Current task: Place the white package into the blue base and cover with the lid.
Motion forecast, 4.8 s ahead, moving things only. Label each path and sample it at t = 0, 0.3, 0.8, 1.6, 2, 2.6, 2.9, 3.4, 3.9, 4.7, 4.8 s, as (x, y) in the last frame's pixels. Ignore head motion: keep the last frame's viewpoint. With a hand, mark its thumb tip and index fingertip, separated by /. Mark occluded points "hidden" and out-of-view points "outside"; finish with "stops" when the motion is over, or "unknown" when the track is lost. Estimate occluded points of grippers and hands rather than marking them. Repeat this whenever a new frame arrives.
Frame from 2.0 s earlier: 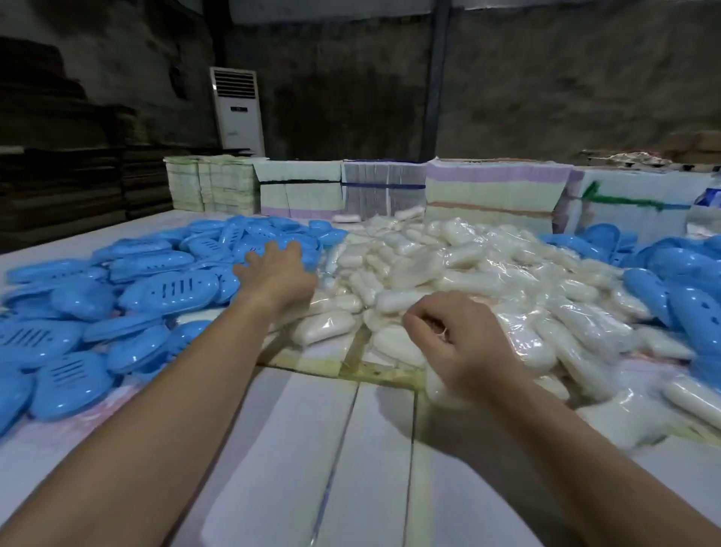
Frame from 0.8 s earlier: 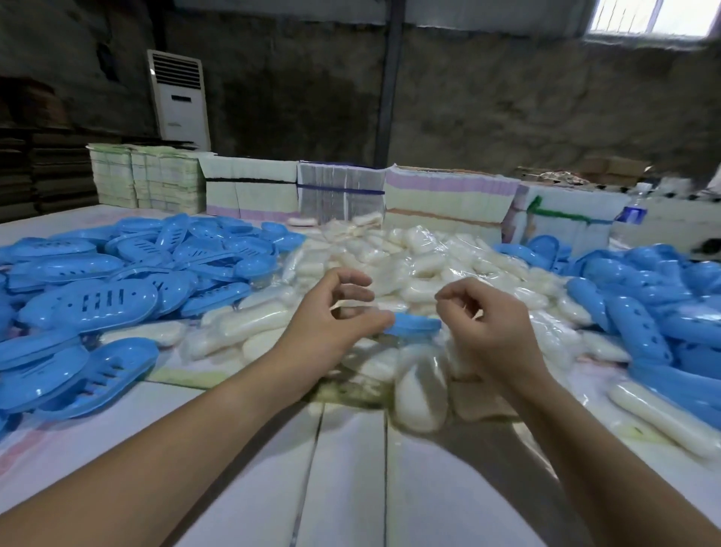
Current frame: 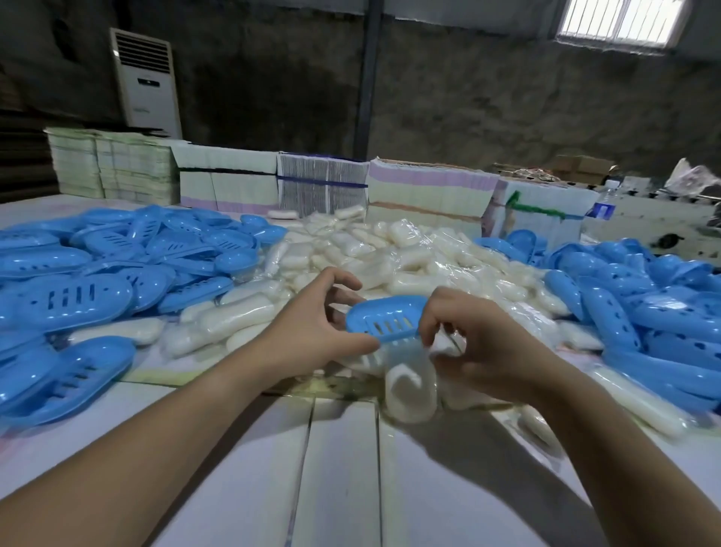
blue slotted soap box base: (389, 318) (369, 306) (366, 310) (376, 366) (387, 372) (389, 376) (408, 387) (425, 431) (449, 440) (439, 405) (437, 403)
white wrapped package: (410, 383) (410, 383) (375, 381) (392, 345) (383, 357) (386, 361) (408, 371) (422, 414) (452, 425) (457, 395) (444, 396)
blue lid with heart holes: (667, 376) (667, 376) (667, 376) (667, 376) (667, 376) (667, 376) (667, 376) (612, 325) (584, 300) (450, 349) (442, 352)
left hand: (376, 345)/(364, 292) (353, 323)/(338, 280) (355, 325)/(339, 289) (369, 379)/(370, 320) (368, 381)/(372, 326) (380, 397)/(390, 329) (394, 406)/(406, 337) (392, 456)/(427, 388) (417, 472)/(449, 407) (417, 423)/(425, 356) (417, 418)/(423, 359)
right hand: (444, 358)/(425, 345) (425, 392)/(366, 351) (379, 375)/(365, 363) (382, 355)/(369, 342) (402, 361)/(379, 345) (396, 366)/(387, 333) (417, 346)/(414, 331) (618, 362)/(600, 348) (593, 330)/(564, 291) (458, 348)/(451, 299) (453, 381)/(441, 305)

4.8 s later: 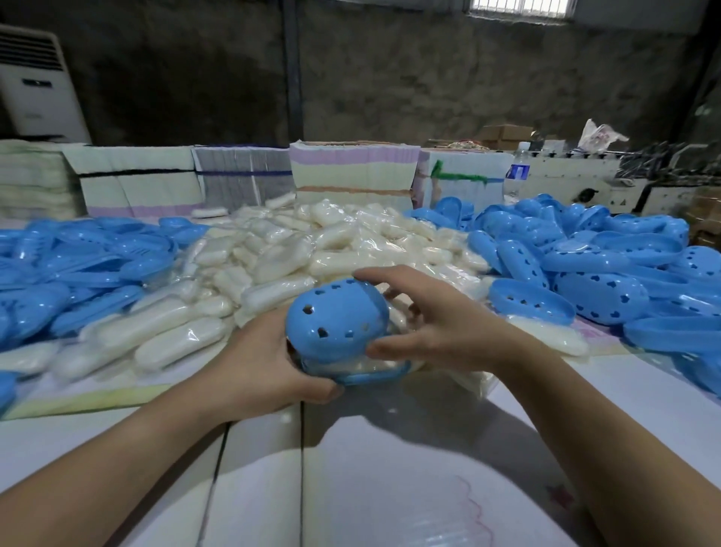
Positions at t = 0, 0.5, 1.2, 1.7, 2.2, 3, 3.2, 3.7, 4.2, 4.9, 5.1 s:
blue slotted soap box base: (355, 373) (338, 362) (318, 296) (330, 302) (343, 316) (346, 325) (343, 323) (341, 313) (346, 327) (344, 323) (347, 321)
white wrapped package: (355, 364) (322, 348) (319, 285) hidden hidden hidden hidden hidden hidden hidden hidden
blue lid with heart holes: (337, 320) (358, 322) (347, 289) (329, 281) (326, 289) (313, 296) (306, 291) (300, 288) (286, 303) (270, 293) (280, 290)
left hand: (333, 391)/(341, 333) (329, 383)/(342, 329) (348, 337)/(343, 292) (327, 305)/(347, 295) (337, 309)/(356, 299) (335, 311)/(356, 311) (333, 307)/(354, 307) (333, 302)/(351, 303) (340, 312)/(361, 305) (334, 312)/(372, 299) (338, 304)/(352, 273)
right hand: (370, 348)/(351, 277) (362, 350)/(338, 281) (346, 334)/(347, 240) (339, 299)/(345, 237) (344, 288)/(337, 248) (339, 290)/(331, 246) (340, 289)/(332, 238) (340, 284)/(335, 240) (336, 297)/(321, 255) (335, 289)/(324, 244) (338, 285)/(325, 242)

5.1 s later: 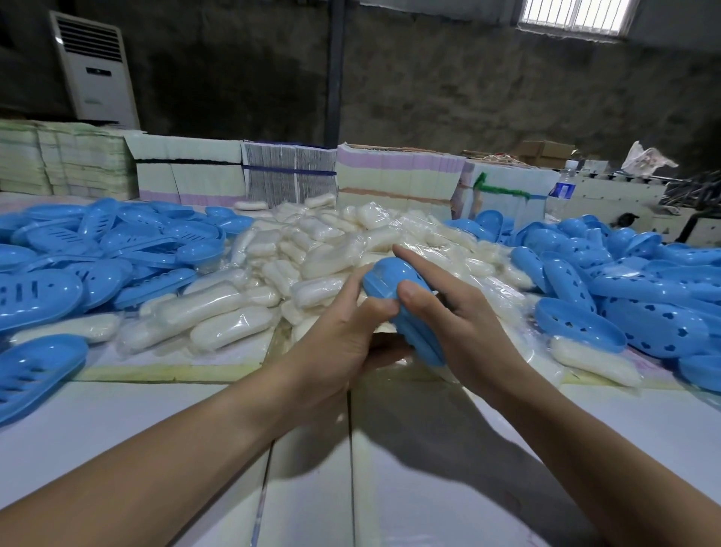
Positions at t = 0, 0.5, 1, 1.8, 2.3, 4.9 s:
blue slotted soap box base: (406, 324) (406, 328) (402, 326) (404, 329) (392, 277) outside
blue lid with heart holes: (402, 286) (406, 294) (407, 291) (407, 305) (398, 248) outside
left hand: (400, 306)/(410, 278) (403, 307)/(412, 292) (398, 302)/(411, 291) (402, 307)/(406, 283) (378, 292)/(368, 246) unknown
right hand: (403, 288)/(390, 244) (405, 288)/(387, 252) (404, 287)/(391, 244) (405, 283)/(385, 250) (413, 304)/(424, 252) unknown

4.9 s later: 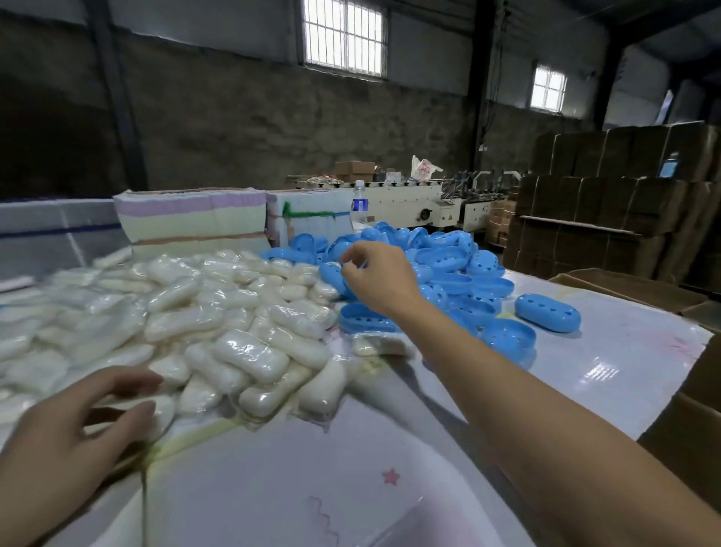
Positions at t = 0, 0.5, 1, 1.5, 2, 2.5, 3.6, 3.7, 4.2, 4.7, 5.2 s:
blue slotted soap box base: outside outside outside outside outside (51, 400) (105, 464) (105, 465) (119, 463) (124, 478) (135, 489)
white wrapped package: hidden hidden hidden hidden hidden hidden hidden hidden (169, 355) (187, 414) (170, 449)

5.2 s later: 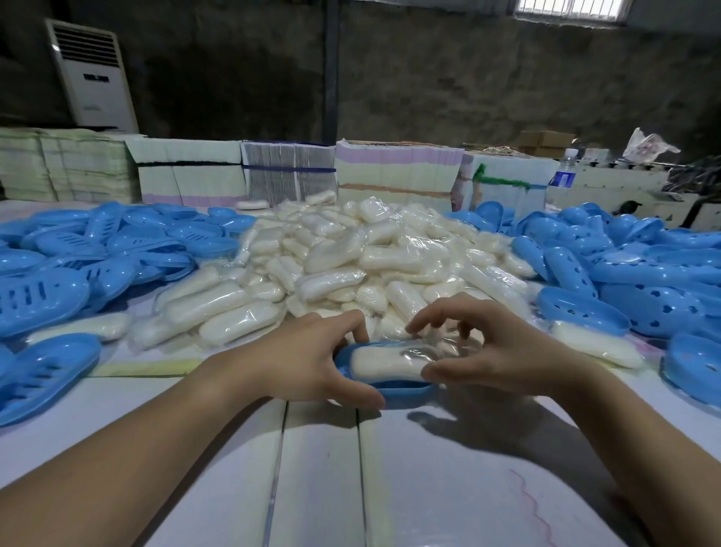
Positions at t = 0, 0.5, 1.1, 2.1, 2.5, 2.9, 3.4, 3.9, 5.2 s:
blue slotted soap box base: (389, 385) (388, 383) (391, 382) (400, 331) (391, 313) (376, 312) (394, 302) (384, 290) (379, 308)
white wrapped package: (391, 363) (382, 365) (385, 362) (383, 319) (378, 306) (369, 303) (366, 293) (359, 278) hidden
blue lid with heart holes: (582, 311) (582, 311) (582, 311) (490, 238) (405, 270) (403, 274) (407, 279) (406, 273) (390, 287)
left hand: (385, 404)/(363, 352) (383, 405)/(363, 350) (380, 401)/(362, 349) (392, 359)/(366, 310) (392, 333)/(362, 297) (386, 329)/(362, 291) (391, 309)/(373, 288) (388, 280)/(396, 278) (392, 275)/(404, 290)
right hand: (425, 371)/(407, 335) (409, 374)/(400, 346) (473, 283)/(468, 272) (513, 237)/(537, 196) (441, 282)/(430, 251) (415, 304)/(407, 262) (402, 314)/(401, 262) (398, 308)/(403, 258) (410, 304)/(391, 269)

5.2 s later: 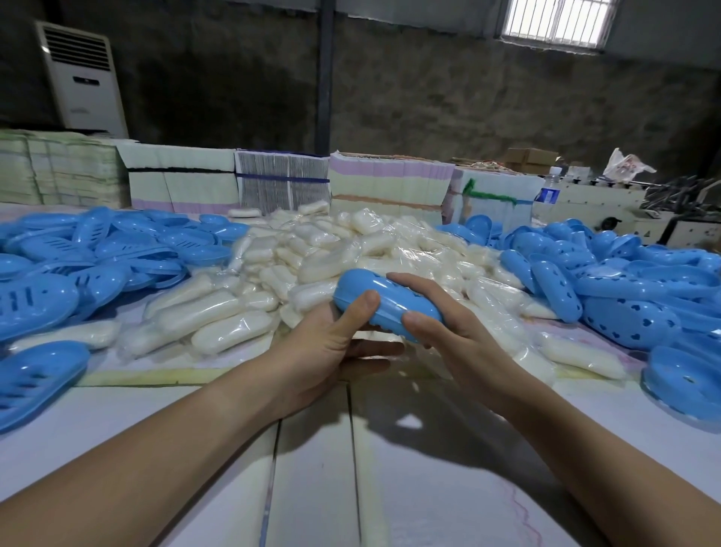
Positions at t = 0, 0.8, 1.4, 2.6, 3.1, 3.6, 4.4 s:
blue slotted soap box base: (381, 320) (402, 310) (402, 315) outside outside outside hidden
blue lid with heart holes: (389, 299) (410, 287) (403, 291) outside outside outside hidden
left hand: (388, 287)/(398, 301) (385, 323)/(377, 263) (370, 326)/(368, 285) unknown
right hand: (405, 315)/(387, 281) (405, 330)/(403, 278) (411, 330)/(410, 288) outside outside (485, 266)/(477, 270) (333, 312)/(328, 315)

